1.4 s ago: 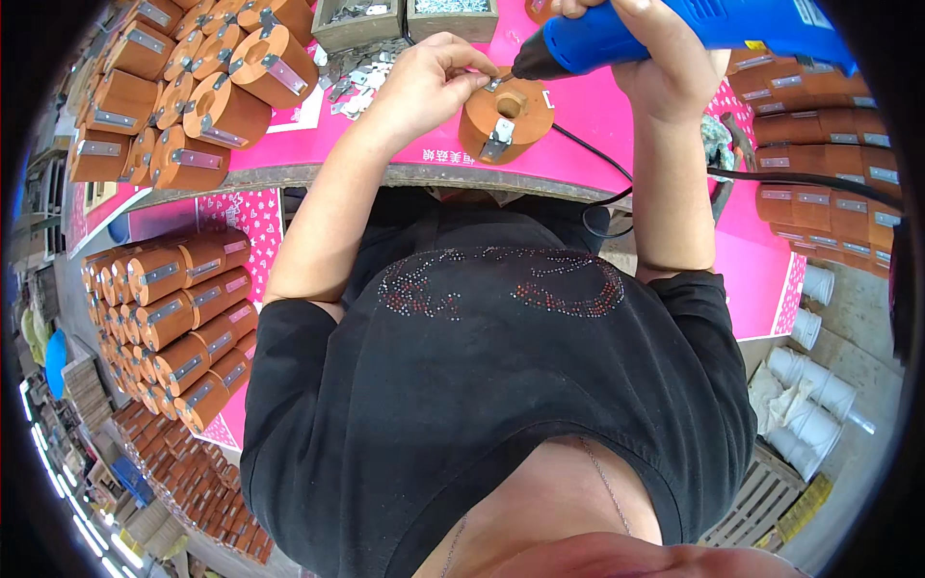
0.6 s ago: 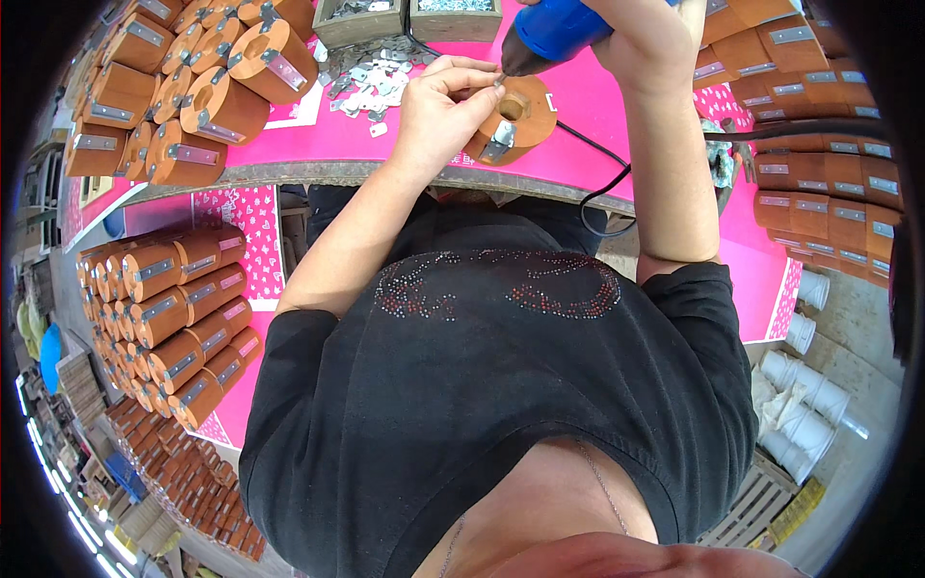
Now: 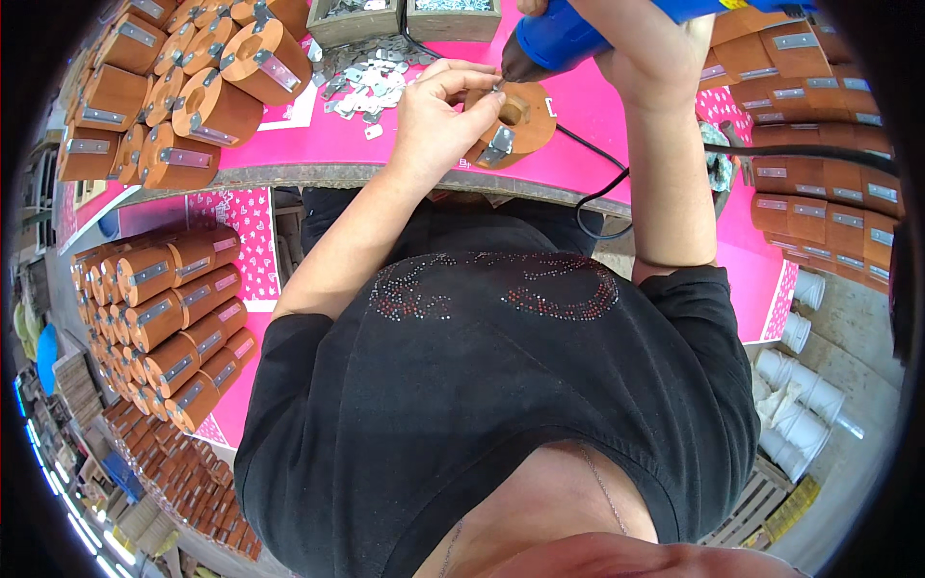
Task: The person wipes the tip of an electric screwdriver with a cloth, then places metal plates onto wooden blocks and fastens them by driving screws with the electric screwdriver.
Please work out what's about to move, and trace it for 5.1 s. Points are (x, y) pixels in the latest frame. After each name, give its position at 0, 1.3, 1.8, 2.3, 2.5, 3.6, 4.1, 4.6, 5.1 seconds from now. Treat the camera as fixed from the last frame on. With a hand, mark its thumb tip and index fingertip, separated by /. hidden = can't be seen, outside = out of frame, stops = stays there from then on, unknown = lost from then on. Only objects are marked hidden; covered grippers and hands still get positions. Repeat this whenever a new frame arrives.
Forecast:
blue electric screwdriver: (614, 17) (701, 17) (780, 148) (779, 160) (780, 166) (783, 183) (777, 161) (772, 177) (773, 212)
small metal plate: (494, 90) (487, 87) (503, 71) (542, 91) stops
small silver screw: hidden hidden hidden hidden hidden hidden (530, 49) (545, 61) (561, 123)
left hand: (496, 98)/(496, 82) (522, 123)/(489, 70) (485, 137)/(496, 103) (501, 134)/(496, 102) (490, 100)/(492, 73) outside (505, 39)/(517, 37) (512, 54)/(523, 53) (541, 107)/(548, 104)
right hand: outside (555, 11)/outside (833, 179)/(844, 100) (835, 197)/(847, 128) (836, 202)/(848, 133) (840, 213)/(858, 152) (833, 218)/(861, 157) (829, 247)/(865, 177) (824, 291)/(885, 209)

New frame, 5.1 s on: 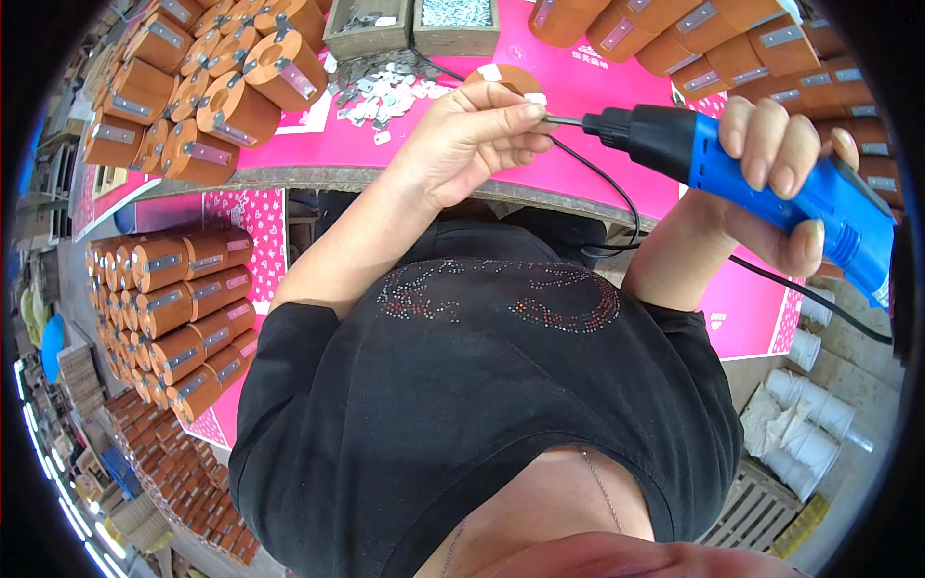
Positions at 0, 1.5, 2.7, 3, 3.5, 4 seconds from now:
blue electric screwdriver: (744, 173) (740, 158) (676, 98) (666, 79) (626, 40) (580, 38)
small metal plate: hidden (418, 95) (488, 120) (487, 120) (488, 120) (495, 116)
small silver screw: (545, 118) (540, 110) (497, 111) (492, 109) (481, 105) (485, 105)
left hand: (526, 104)/(533, 102) (404, 113)/(412, 103) (481, 129)/(492, 110) (480, 127)/(493, 110) (485, 132)/(494, 113) (493, 126)/(497, 111)
right hand: (812, 250)/(855, 143) (812, 211)/(823, 129) (715, 86)/(715, 15) (723, 83)/outside (555, 10)/outside outside

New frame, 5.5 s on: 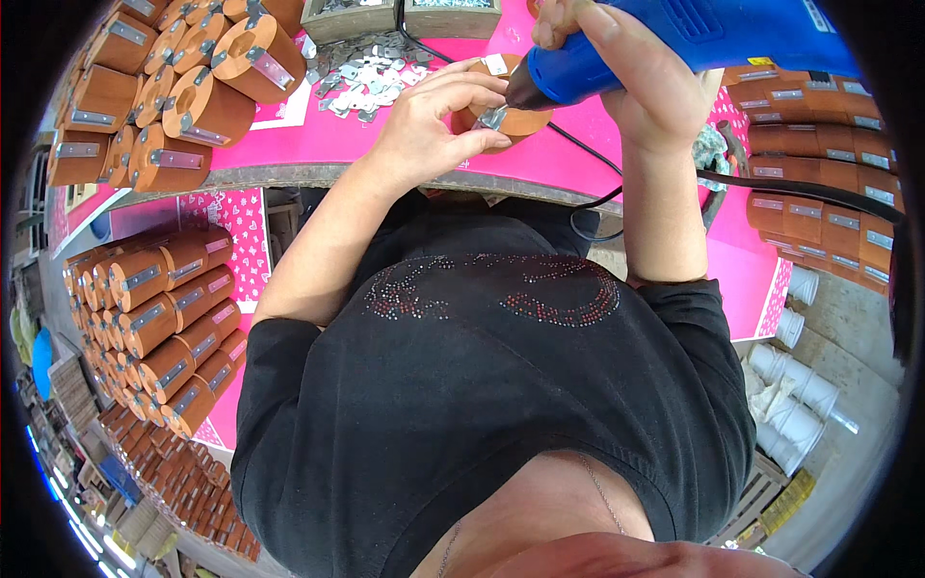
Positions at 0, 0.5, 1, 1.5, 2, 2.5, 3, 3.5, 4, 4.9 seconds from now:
blue electric screwdriver: (672, 40) (754, 82) (770, 145) (786, 182) (808, 183) (801, 198) (803, 211) (802, 219) (852, 243) (798, 248)
cylindrical wooden block: (503, 107) (513, 106) (443, 51) outside hidden hidden hidden hidden hidden hidden
small metal plate: hidden (514, 66) outside hidden hidden hidden hidden hidden hidden hidden
small metal plate: (491, 118) (551, 110) (497, 34) hidden hidden hidden hidden hidden hidden hidden
left hand: (498, 138)/(497, 101) (503, 150)/(517, 100) (453, 106)/(434, 46) unknown
right hand: (559, 8)/outside (790, 90)/outside (809, 162)/(818, 94) (805, 184)/(816, 125) (801, 181)/(812, 120) (798, 198)/(810, 140) (803, 205)/(813, 144) (801, 213)/(817, 157) (796, 210)/(814, 160) (816, 254)/(836, 207)

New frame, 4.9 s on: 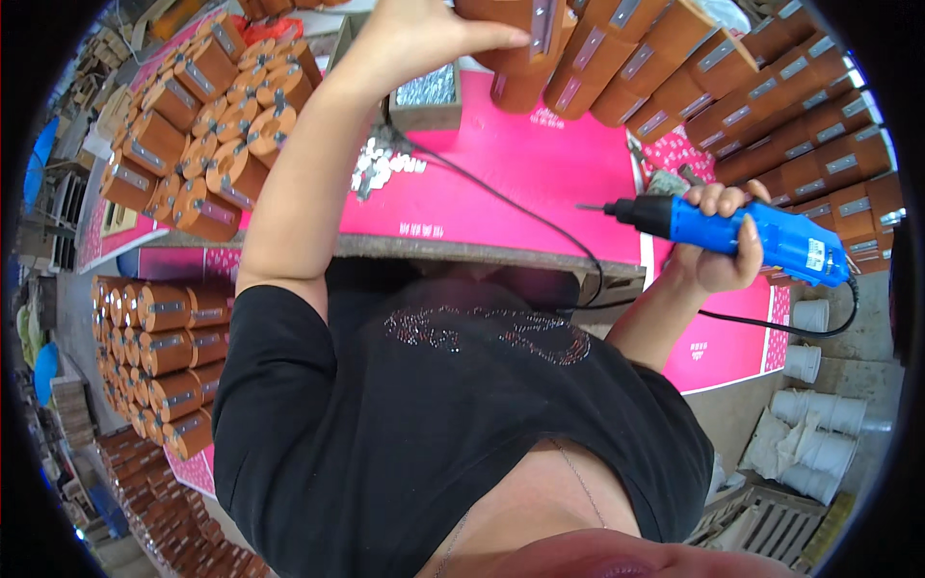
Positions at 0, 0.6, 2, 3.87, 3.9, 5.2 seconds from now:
blue electric screwdriver: (730, 231) (724, 107) (637, 146) (584, 159) (585, 159) (593, 146)
cylindrical wooden block: (513, 29) (440, 184) stops
small silver screw: hidden hidden (463, 156) (423, 188) (424, 186) (433, 182)
left hand: (513, 41)/outside (446, 220)/(437, 174) (445, 152)/(446, 139) (348, 188)/(336, 173) (350, 190)/(337, 177) (420, 175)/(421, 162)
right hand: (749, 227)/(757, 174) (764, 110)/(755, 58) (692, 158)/(673, 73) (646, 169)/(622, 63) (648, 169)/(622, 63) (656, 149)/(621, 63)

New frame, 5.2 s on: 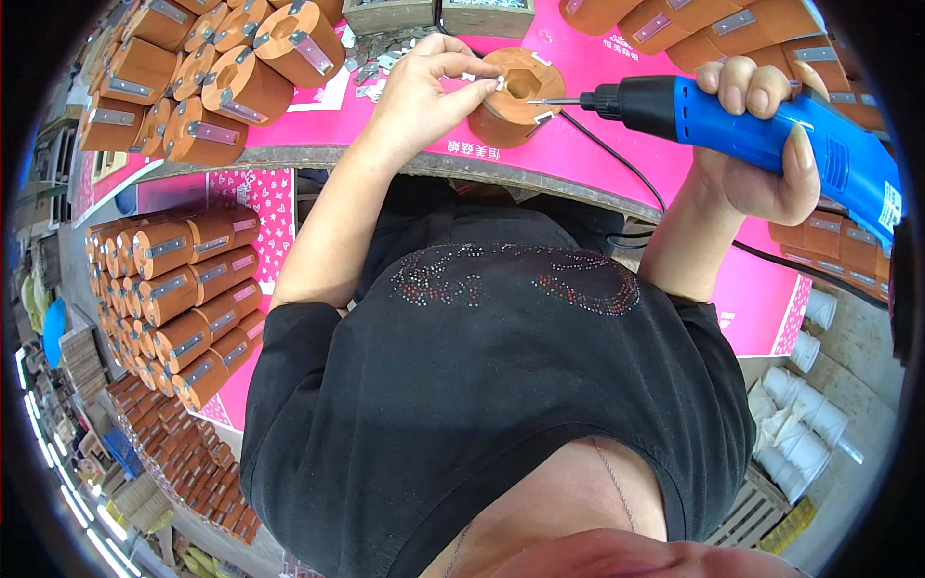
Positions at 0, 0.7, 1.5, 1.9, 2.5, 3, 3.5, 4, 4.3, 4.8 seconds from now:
blue electric screwdriver: (744, 127) (704, 42) (572, 15) (565, 13) (592, 3) outside outside (747, 61) (813, 106) (815, 153)
small metal plate: (496, 82) (493, 81) (497, 84) (496, 82) (494, 84) (491, 87) (491, 87) (491, 76) (492, 60) (493, 57)
small silver screw: (532, 103) (504, 75) (495, 76) (493, 75) hidden hidden hidden hidden hidden hidden
left hand: (488, 85)/(490, 69) (486, 82)/(491, 69) (499, 89)/(500, 73) (498, 84)/(498, 71) (500, 88)/(498, 75) (502, 90)/(497, 77) (504, 90)/(498, 76) (535, 134)/(510, 75) (498, 129)/(503, 83) outside
right hand: (806, 165)/(803, 64) (677, 5)/outside outside outside outside outside outside (750, 47)/outside unknown

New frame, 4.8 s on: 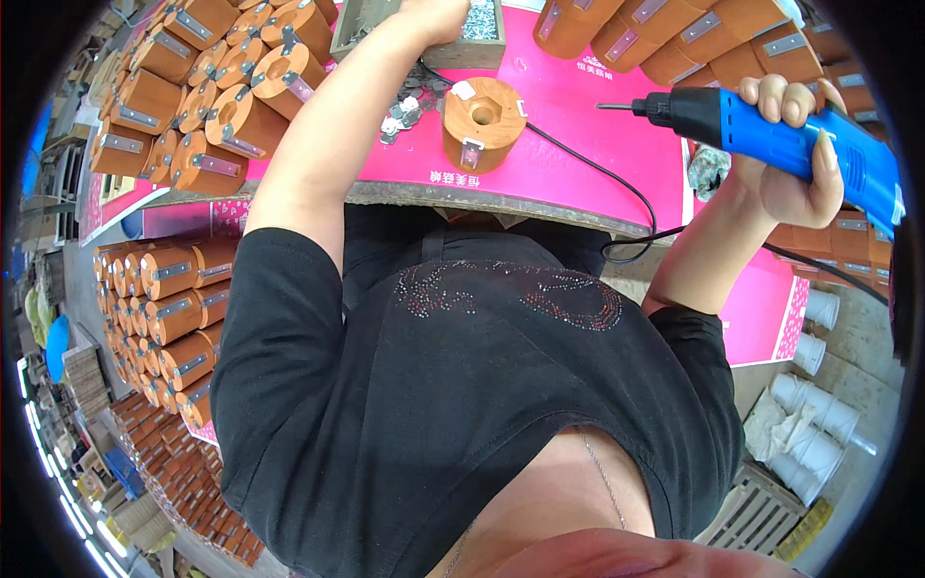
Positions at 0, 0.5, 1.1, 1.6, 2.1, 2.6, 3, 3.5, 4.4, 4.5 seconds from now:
blue electric screwdriver: (773, 139) (771, 163) (733, 132) (727, 151) (712, 184) (696, 198) (713, 180) (717, 172) stops
small metal plate: hidden hidden hidden hidden hidden hidden hidden (369, 121) (356, 108) (391, 96)
small silver screw: hidden hidden (497, 86) (504, 110) (517, 144) (512, 166) (503, 152) (506, 146) (515, 148) (514, 147)
left hand: (457, 25)/(457, 16) (456, 0)/outside (475, 91)/(497, 79) (491, 113)/(506, 111) (504, 136)/(514, 137) (507, 156)/(516, 166) (376, 110)/(370, 97) (364, 119)/(359, 112) (355, 115)/(352, 108) (380, 106)/(381, 94)
right hand: (829, 165)/(827, 84) (828, 193)/(835, 117) (802, 172)/(810, 95) (802, 200)/(811, 96) (786, 251)/(812, 120) (760, 275)/(802, 136) (783, 235)/(800, 121) (788, 227)/(797, 118) (789, 225)/(797, 127) (788, 226)/(797, 132)

